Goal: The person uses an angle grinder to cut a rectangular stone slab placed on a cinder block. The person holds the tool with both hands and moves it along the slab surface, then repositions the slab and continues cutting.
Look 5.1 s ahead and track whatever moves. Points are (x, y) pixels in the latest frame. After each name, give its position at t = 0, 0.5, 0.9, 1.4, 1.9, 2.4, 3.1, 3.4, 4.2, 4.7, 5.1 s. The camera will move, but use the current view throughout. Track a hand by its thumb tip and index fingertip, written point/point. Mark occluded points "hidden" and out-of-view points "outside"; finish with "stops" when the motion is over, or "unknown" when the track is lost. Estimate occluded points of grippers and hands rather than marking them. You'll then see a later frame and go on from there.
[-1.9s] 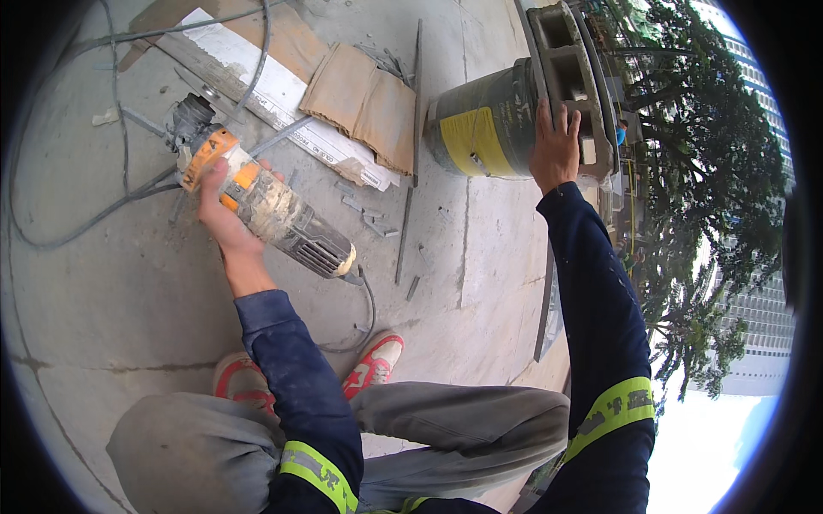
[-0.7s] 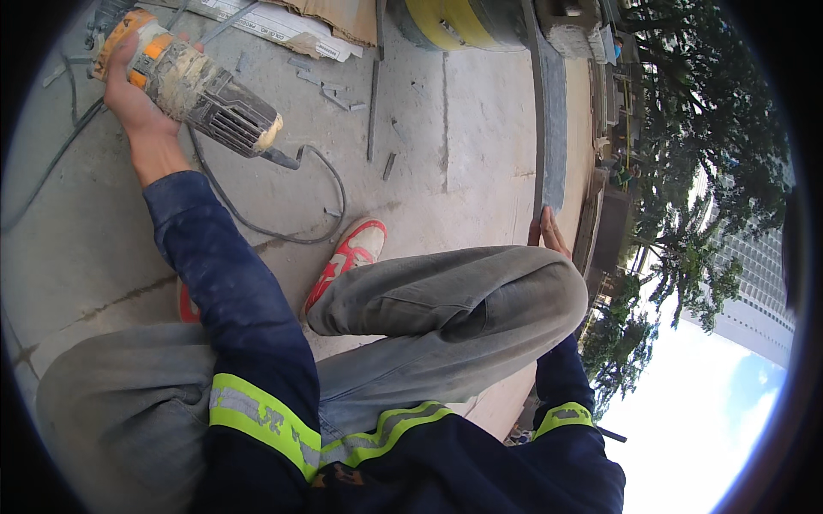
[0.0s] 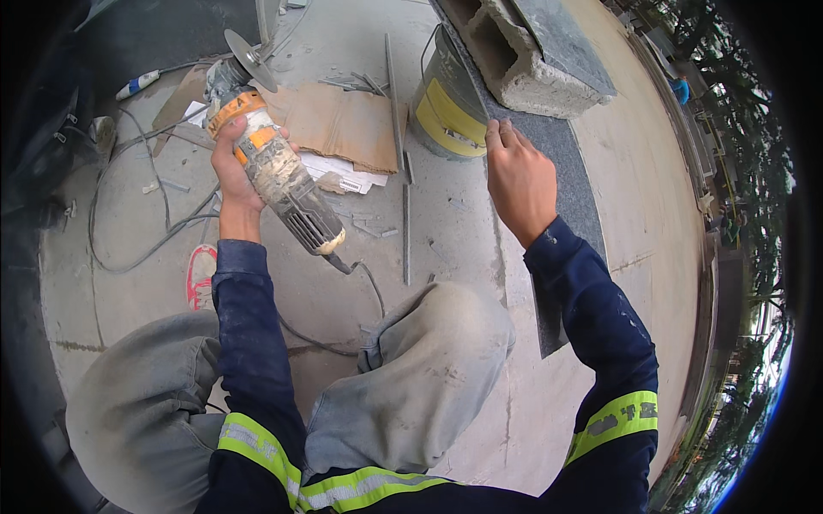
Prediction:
orange and grey angle grinder: (270, 164) (297, 136) (263, 118) (248, 118) (246, 117) (252, 120) (255, 118) (263, 120) (249, 120) stops
left hand: (237, 121)/(267, 115) (280, 104)/(300, 107) (249, 100)/(269, 100) (231, 101)/(253, 100) (227, 95)/(248, 95) (231, 93)/(254, 93) (237, 94)/(258, 94) (243, 98)/(266, 99) (228, 99)/(251, 97) (230, 89)/(255, 89) (228, 86)/(256, 87)
right hand: (500, 161)/(495, 134) (495, 120)/(481, 86) (464, 46)/(456, 22) outside (467, 7)/(453, 12) (490, 35)/(476, 41) (502, 80)/(502, 84) (459, 26)/(449, 11) (466, 28)/(458, 19) (522, 110)/(502, 109) (517, 159)/(505, 142)

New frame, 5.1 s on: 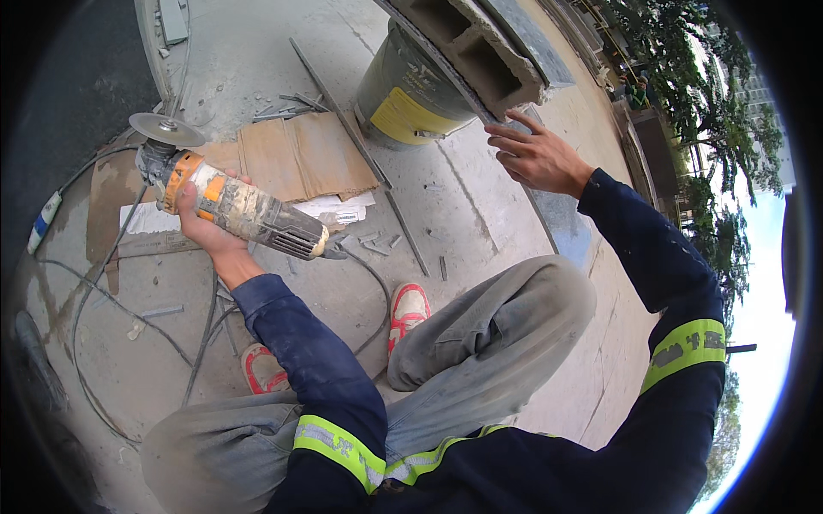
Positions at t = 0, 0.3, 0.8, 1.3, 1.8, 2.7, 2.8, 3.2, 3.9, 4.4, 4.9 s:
orange and grey angle grinder: (234, 206) (231, 207) (239, 207) (245, 210) (243, 211) (228, 215) (231, 216) (240, 217) (236, 214) (228, 208) (220, 217)
left hand: (185, 185)/(210, 167) (186, 185)/(212, 171) (196, 186)/(227, 167) (201, 187)/(226, 167) (199, 191)/(226, 174) (185, 203)/(210, 185) (187, 200)/(211, 185) (193, 194)/(218, 179) (191, 186)/(214, 174) (188, 188)/(213, 175) (176, 195)/(203, 181)
right hand: (513, 162)/(500, 150) (507, 174)/(514, 150) (487, 145)/(487, 125) (482, 146)/(474, 117) (483, 130)/(461, 94) (487, 122)/(463, 90) (467, 88)/(443, 68) (513, 133)/(502, 131) (586, 289)/(577, 279) (531, 171)/(528, 159) (571, 257)/(559, 252)

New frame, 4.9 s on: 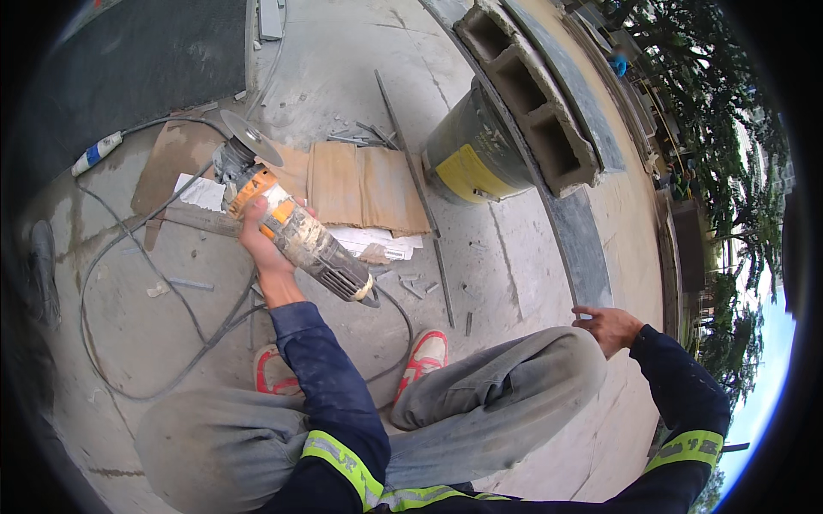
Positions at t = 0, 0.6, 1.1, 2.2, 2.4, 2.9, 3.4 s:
orange and grey angle grinder: (293, 231) (294, 231) (299, 229) (330, 178) (297, 124) hidden hidden
left hand: (256, 198)/(283, 191) (260, 203)/(278, 191) (271, 199)/(290, 188) (266, 141)/(307, 127) (217, 55)/(276, 63) unknown
right hand: (584, 345)/(576, 337) (523, 169)/(529, 166) (487, 270)/(499, 264) (418, 274)/(425, 237) (467, 242)/(470, 210) outside (578, 437)/(565, 443)

